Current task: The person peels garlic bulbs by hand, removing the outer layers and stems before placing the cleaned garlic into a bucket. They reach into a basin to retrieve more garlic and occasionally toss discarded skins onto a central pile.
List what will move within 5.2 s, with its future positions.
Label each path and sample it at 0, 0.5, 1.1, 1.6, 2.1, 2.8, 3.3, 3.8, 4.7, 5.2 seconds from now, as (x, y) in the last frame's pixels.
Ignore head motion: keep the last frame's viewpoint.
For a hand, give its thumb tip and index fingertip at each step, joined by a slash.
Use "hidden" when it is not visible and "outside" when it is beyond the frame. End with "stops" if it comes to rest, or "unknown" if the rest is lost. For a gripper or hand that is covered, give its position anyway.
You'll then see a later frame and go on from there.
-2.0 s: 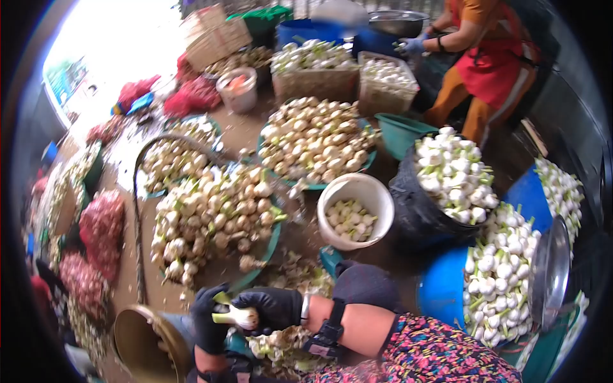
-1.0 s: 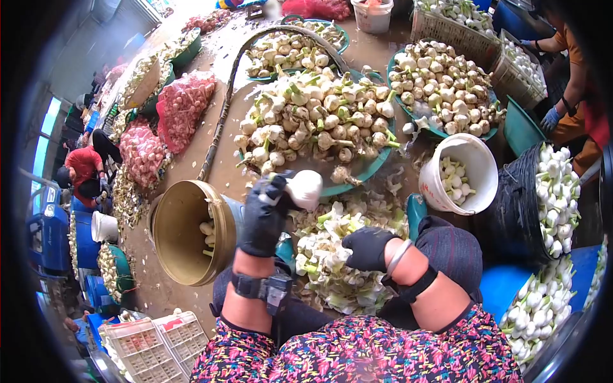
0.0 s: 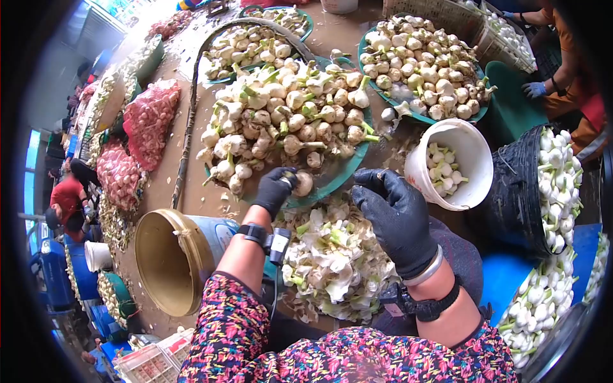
garlic bulb with green stem: (302, 183) (328, 215) (314, 221) (312, 229) (308, 240) (288, 228) (309, 239) (298, 244) (286, 216) (257, 225)
left hand: (295, 177)/(297, 171) (224, 210)/(229, 193) (285, 233)/(289, 224) (284, 236)/(291, 229) (277, 248)/(287, 233) (258, 235)/(260, 219) (286, 242)/(291, 218) (286, 240)/(289, 226) (253, 217)/(271, 206) (230, 234)/(237, 221)
right hand: (357, 194)/(357, 182) (308, 242)/(320, 198) (305, 253)/(315, 198) (321, 228)/(306, 211) (312, 247)/(297, 226) (314, 251)/(319, 218) (314, 241)/(300, 224) (312, 258)/(313, 242) (339, 227)/(340, 222) (350, 209)/(346, 205)

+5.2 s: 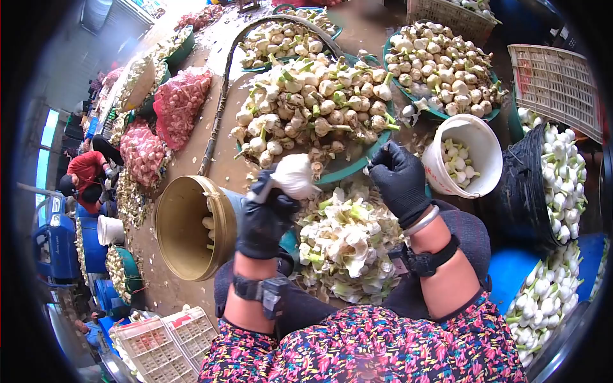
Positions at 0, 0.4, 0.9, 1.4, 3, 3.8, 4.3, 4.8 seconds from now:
garlic bulb with green stem: (294, 176) (195, 174) (200, 174) hidden hidden hidden hidden hidden
garlic bulb with green stem: (317, 163) (317, 163) (317, 163) (330, 147) (358, 137) (348, 146) (337, 162) (346, 167)
left hand: (270, 178)/(277, 170) (183, 191)/(185, 188) (183, 193)/(186, 184) (326, 167)/(321, 147) (296, 163)/(299, 151) (270, 162)/(276, 154) (320, 166)/(322, 153) (313, 169)/(328, 162)
right hand: (376, 166)/(372, 163) (316, 207)/(329, 192) (361, 159)/(361, 155) (381, 160)/(381, 149) (345, 148)/(354, 122) (351, 152)/(352, 127) (331, 188)/(341, 144) (336, 189)/(349, 149)

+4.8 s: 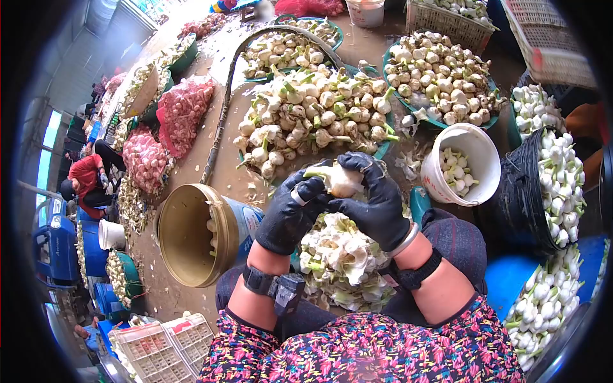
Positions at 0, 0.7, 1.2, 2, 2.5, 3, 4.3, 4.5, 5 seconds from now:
garlic bulb with green stem: (343, 179) (345, 207) (295, 189) (320, 208) (280, 178) (304, 191) hidden hidden hidden
left hand: (314, 180)/(328, 173) (309, 197)/(314, 180) (278, 182)/(285, 183) (315, 197)/(318, 186) (258, 176)/(273, 164) (288, 192)/(292, 178) (337, 205)/(341, 181) (327, 197)/(332, 191) (337, 210)/(337, 193)
right hand: (335, 199)/(348, 161) (351, 196)/(325, 197) (333, 226)/(330, 213) (337, 215)/(340, 206) (399, 167)/(396, 156) (385, 167)/(368, 164) (328, 205)/(338, 170) (334, 202)/(335, 180) (335, 202)/(339, 173)

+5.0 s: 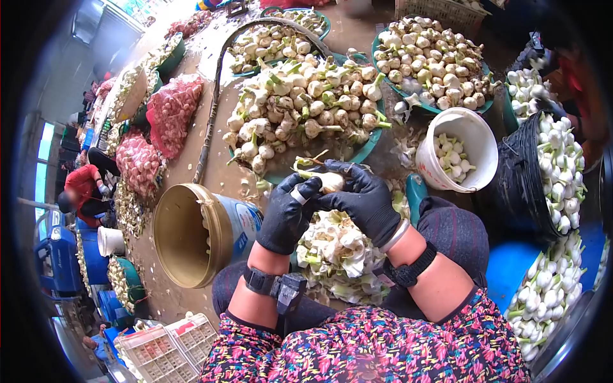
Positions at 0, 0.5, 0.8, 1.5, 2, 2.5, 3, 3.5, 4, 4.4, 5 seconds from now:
small garlic bulb with green stem: (329, 182) (339, 184) (338, 179) (329, 184) (341, 186) (338, 201) (336, 189) (334, 185) (342, 189) (465, 138) hidden
left hand: (327, 203)/(325, 185) (321, 201)/(326, 193) (316, 189)/(324, 180) (317, 203)/(328, 197) (326, 201)/(331, 201) (296, 191)/(299, 187) (323, 198)/(321, 190) (299, 189)/(304, 179) (317, 192)/(320, 182) (319, 190)/(321, 182) (356, 169)/(347, 156)
right hand: (323, 195)/(327, 165) (340, 180)/(339, 178) (338, 182)/(338, 168) (325, 196)/(332, 172) (350, 167)/(342, 175) (354, 185)/(331, 197) (340, 186)/(335, 177) (335, 194)/(329, 173) (336, 201)/(332, 158) (456, 133)/(445, 133) (418, 137)/(407, 130)

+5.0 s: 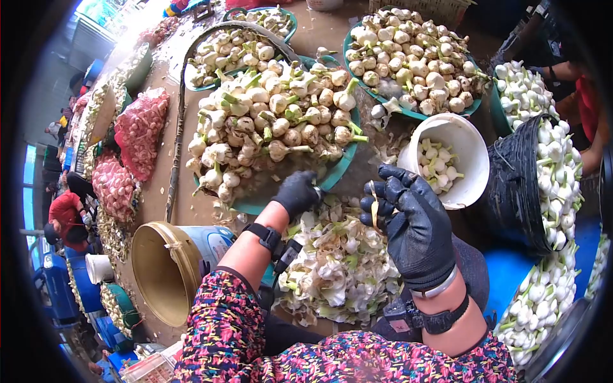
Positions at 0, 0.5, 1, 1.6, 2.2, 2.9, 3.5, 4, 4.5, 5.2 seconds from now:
garlic bulb with long green stem: hidden (334, 151) (313, 176) (332, 209) (295, 250) (304, 255) (308, 283) (246, 237) (145, 244) hidden
garlic bulb with long pale stem: hidden hidden hidden hidden hidden hidden (247, 243) (247, 243) (247, 243) (264, 199)
left hand: (329, 196)/(318, 179) (334, 169)/(325, 153) (297, 171)/(298, 164) (270, 219)/(278, 203) (264, 251)/(271, 233) (269, 254)/(275, 240) (286, 279)/(291, 274) (214, 231)/(230, 221) (133, 244)/(129, 235) (258, 212)/(257, 205)
right hand: (399, 185)/(384, 171) (393, 186)/(380, 173) (389, 190)/(376, 179) (318, 236)/(326, 184) (287, 281)/(292, 219) (309, 235)/(289, 244) (312, 269)/(289, 251) (325, 276)/(326, 269) (333, 265)/(337, 238) (326, 250)/(326, 226)

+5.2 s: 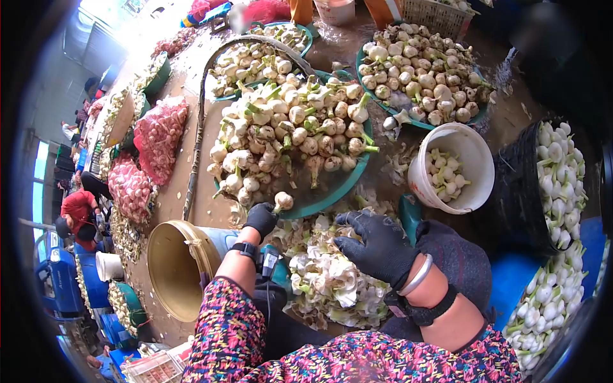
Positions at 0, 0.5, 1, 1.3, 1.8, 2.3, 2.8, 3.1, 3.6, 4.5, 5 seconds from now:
garlic bulb with long pale stem: (284, 201) (324, 259) (334, 254) (328, 255) (331, 286) (350, 242) (347, 247) (341, 252) (349, 277) (290, 247) (334, 263)
left hand: (275, 216)/(275, 209) (278, 230)/(283, 202) (294, 236)/(303, 219) (309, 240)/(308, 218) (289, 223)/(293, 210) (315, 232)/(322, 220) (304, 232)/(316, 217) (317, 233)/(319, 221) (324, 235)/(333, 221) (270, 223)/(276, 209) (315, 233)/(322, 219)
right hand: (341, 242)/(341, 221) (319, 258)/(325, 202) (324, 255)/(333, 203) (320, 253)/(332, 208) (338, 233)/(320, 260) (339, 247)/(349, 207) (337, 248)/(345, 203) (328, 253)/(341, 211) (352, 227)/(325, 252) (338, 287)/(326, 249) (343, 228)/(348, 223)

